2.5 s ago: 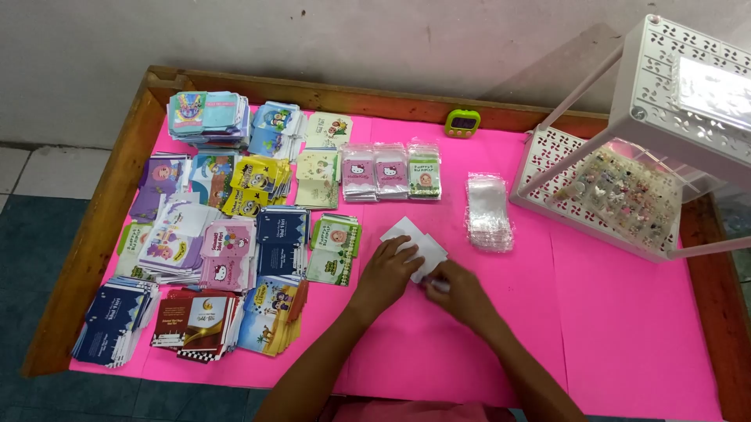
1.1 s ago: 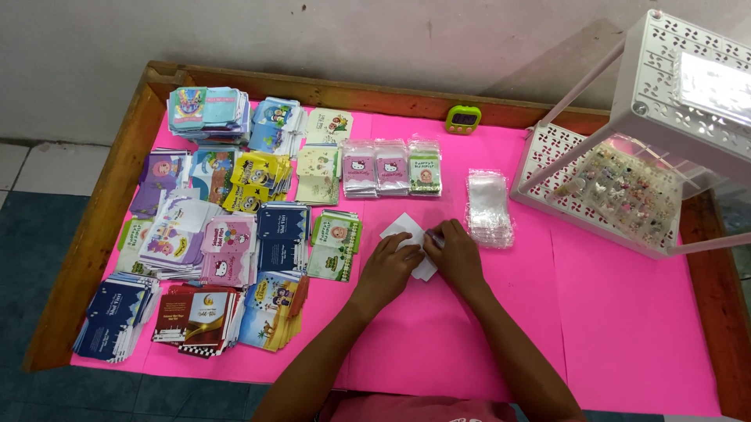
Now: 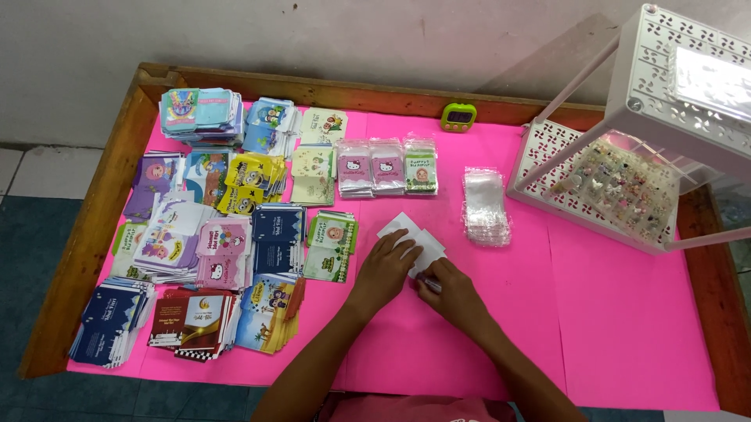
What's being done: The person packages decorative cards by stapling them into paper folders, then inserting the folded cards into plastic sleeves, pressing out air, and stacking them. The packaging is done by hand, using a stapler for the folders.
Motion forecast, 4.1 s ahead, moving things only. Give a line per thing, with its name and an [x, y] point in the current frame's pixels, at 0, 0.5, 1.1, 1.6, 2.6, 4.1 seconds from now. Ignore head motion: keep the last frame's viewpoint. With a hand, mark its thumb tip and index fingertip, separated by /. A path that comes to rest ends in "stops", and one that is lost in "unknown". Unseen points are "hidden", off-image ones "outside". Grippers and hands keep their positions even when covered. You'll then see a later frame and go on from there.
green and white printed paper envelope: [413, 244] [407, 245] [408, 245] [414, 243] [426, 257] [425, 251]
small glue stick: [431, 282] [433, 234] [431, 234] [432, 282] [514, 228] [528, 212]
left hand: [411, 260]/[419, 250] [412, 261]/[419, 253] [413, 261]/[419, 254] [412, 262]/[420, 254] [405, 273]/[431, 259] [415, 276]/[417, 271]
right hand: [419, 284]/[427, 278] [421, 232]/[431, 229] [420, 232]/[430, 230] [423, 283]/[431, 278] [505, 232]/[511, 224] [438, 279]/[443, 277]

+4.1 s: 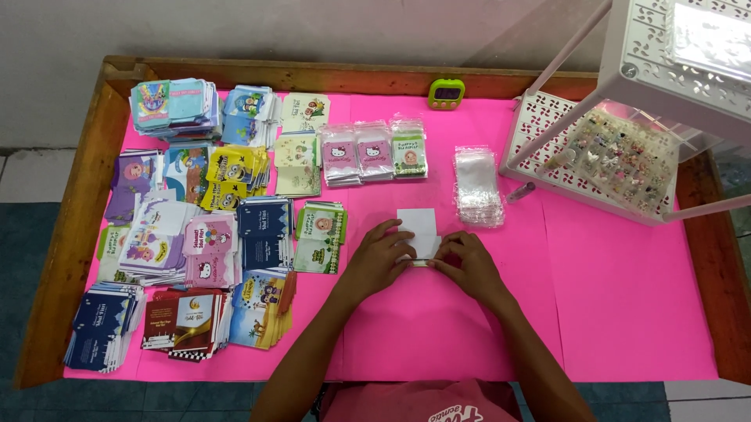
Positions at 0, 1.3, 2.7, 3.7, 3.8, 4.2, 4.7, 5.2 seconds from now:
left hand: [409, 263]/[410, 257] [401, 267]/[415, 257] [400, 267]/[413, 259] [400, 266]/[419, 244] [403, 264]/[420, 245] [412, 253]/[409, 250] [425, 256]/[422, 233] [428, 255]/[420, 235]
right hand: [433, 264]/[438, 262] [412, 269]/[423, 283] [428, 269]/[437, 281] [451, 262]/[462, 277] [450, 255]/[458, 263] [435, 252]/[445, 229] [435, 255]/[433, 238] [441, 254]/[439, 243]

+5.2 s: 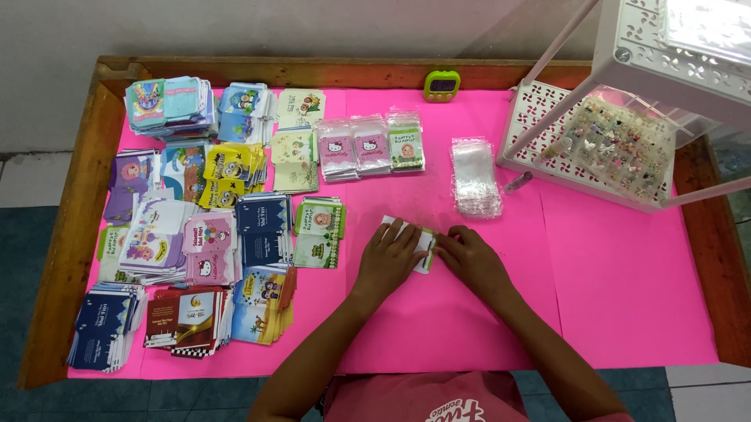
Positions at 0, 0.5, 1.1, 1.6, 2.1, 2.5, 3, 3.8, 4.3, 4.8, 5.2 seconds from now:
green and white printed paper envelope: [415, 244] [412, 243] [412, 243] [411, 241] [412, 242] [411, 244] [410, 243] [441, 214] [440, 207] [441, 209] [434, 204]
left hand: [426, 250]/[418, 230] [425, 248]/[417, 230] [424, 249]/[418, 230] [424, 249]/[417, 231] [422, 249]/[418, 229] [423, 247]/[417, 230] [424, 245]/[419, 230] [425, 233]/[419, 229] [415, 229]/[414, 223] [418, 231]/[417, 222] [410, 229]/[411, 223]
right hand: [439, 249]/[437, 238] [432, 222]/[436, 239] [436, 232]/[443, 245] [423, 227]/[432, 240] [446, 238]/[453, 250] [432, 244]/[439, 238] [432, 245]/[438, 238] [423, 231]/[431, 237] [434, 221]/[426, 247] [432, 224]/[421, 247] [474, 211]/[440, 228]

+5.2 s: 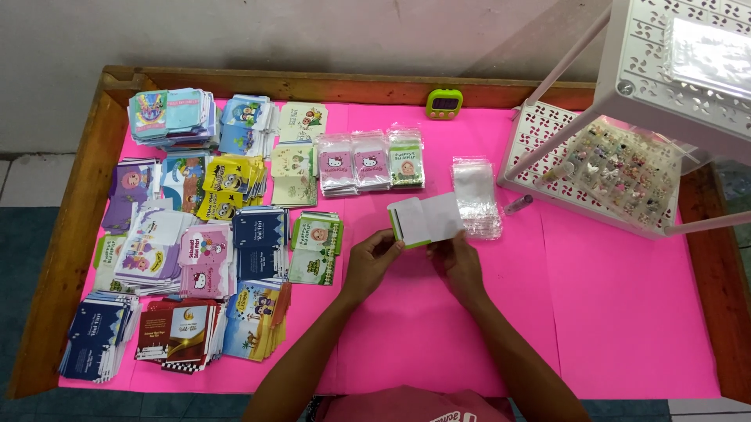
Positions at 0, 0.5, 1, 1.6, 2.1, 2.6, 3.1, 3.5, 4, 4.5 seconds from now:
green and white printed paper envelope: [426, 219] [420, 234] [424, 240] [420, 241] [407, 271] [406, 272] [373, 238] [417, 260] [409, 274] [408, 279]
left hand: [401, 244]/[403, 237] [408, 252]/[410, 247] [413, 256]/[413, 252] [409, 255]/[409, 253] [407, 250]/[406, 242] [403, 247]/[404, 247] [359, 220]/[361, 222] [433, 290]/[427, 267] [408, 250]/[407, 250] [407, 251]/[409, 253]
right hand: [466, 227]/[432, 244] [435, 240]/[429, 231] [425, 241]/[428, 244] [432, 237]/[430, 237] [412, 254]/[407, 253] [417, 260]/[414, 265] [420, 261]/[420, 270] [429, 243]/[419, 249] [416, 253]/[409, 266] [417, 257]/[416, 273]

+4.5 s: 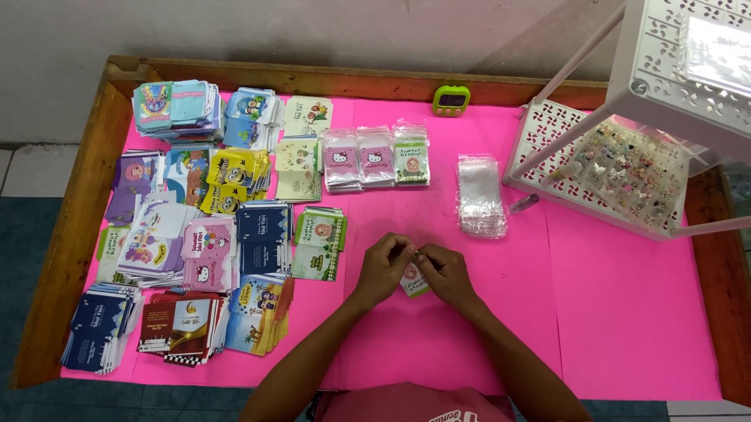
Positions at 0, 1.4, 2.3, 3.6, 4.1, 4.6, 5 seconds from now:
green and white printed paper envelope: [412, 275] [422, 236] [405, 219] [417, 252] [413, 259] [422, 247] [414, 255]
clear plastic sleeve: hidden hidden [477, 192] [397, 242] [370, 226] [377, 227] [395, 231]
left hand: [411, 248]/[413, 249] [404, 237]/[406, 232] [388, 231]/[385, 218] [409, 239]/[394, 216] [376, 225]/[365, 208] [378, 226]/[370, 211] [397, 236]/[391, 216]
right hand: [422, 254]/[420, 269] [416, 254]/[427, 231] [459, 232]/[474, 214] [420, 250]/[416, 244] [409, 261]/[421, 245] [423, 245]/[427, 236] [416, 254]/[419, 242]

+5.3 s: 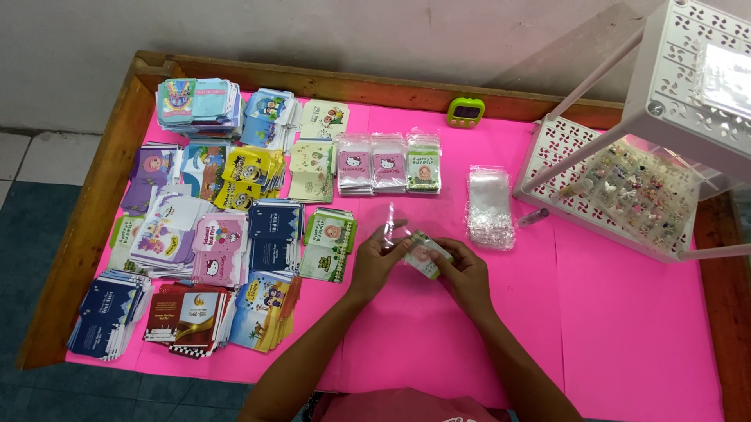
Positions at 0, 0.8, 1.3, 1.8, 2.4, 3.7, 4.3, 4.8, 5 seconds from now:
green and white printed paper envelope: [425, 256] [413, 243] [423, 238] [429, 240] [426, 241] [429, 239] [428, 240] [421, 248] [418, 250]
clear plastic sleeve: [408, 239] [418, 245] [428, 242] [433, 244] [431, 245] [436, 245] [434, 246] [429, 252] [426, 251]
left hand: [409, 241]/[404, 220] [416, 243]/[405, 221] [402, 234]/[404, 232] [409, 240]/[407, 235] [411, 243]/[407, 236] [401, 237]/[402, 236] [402, 236]/[402, 234] [404, 236]/[404, 226] [402, 241]/[402, 236]
right hand: [428, 254]/[431, 242] [428, 258]/[430, 249] [437, 252]/[438, 251] [433, 252]/[442, 247] [432, 256]/[440, 248] [439, 250]/[449, 252] [434, 254]/[445, 254] stops

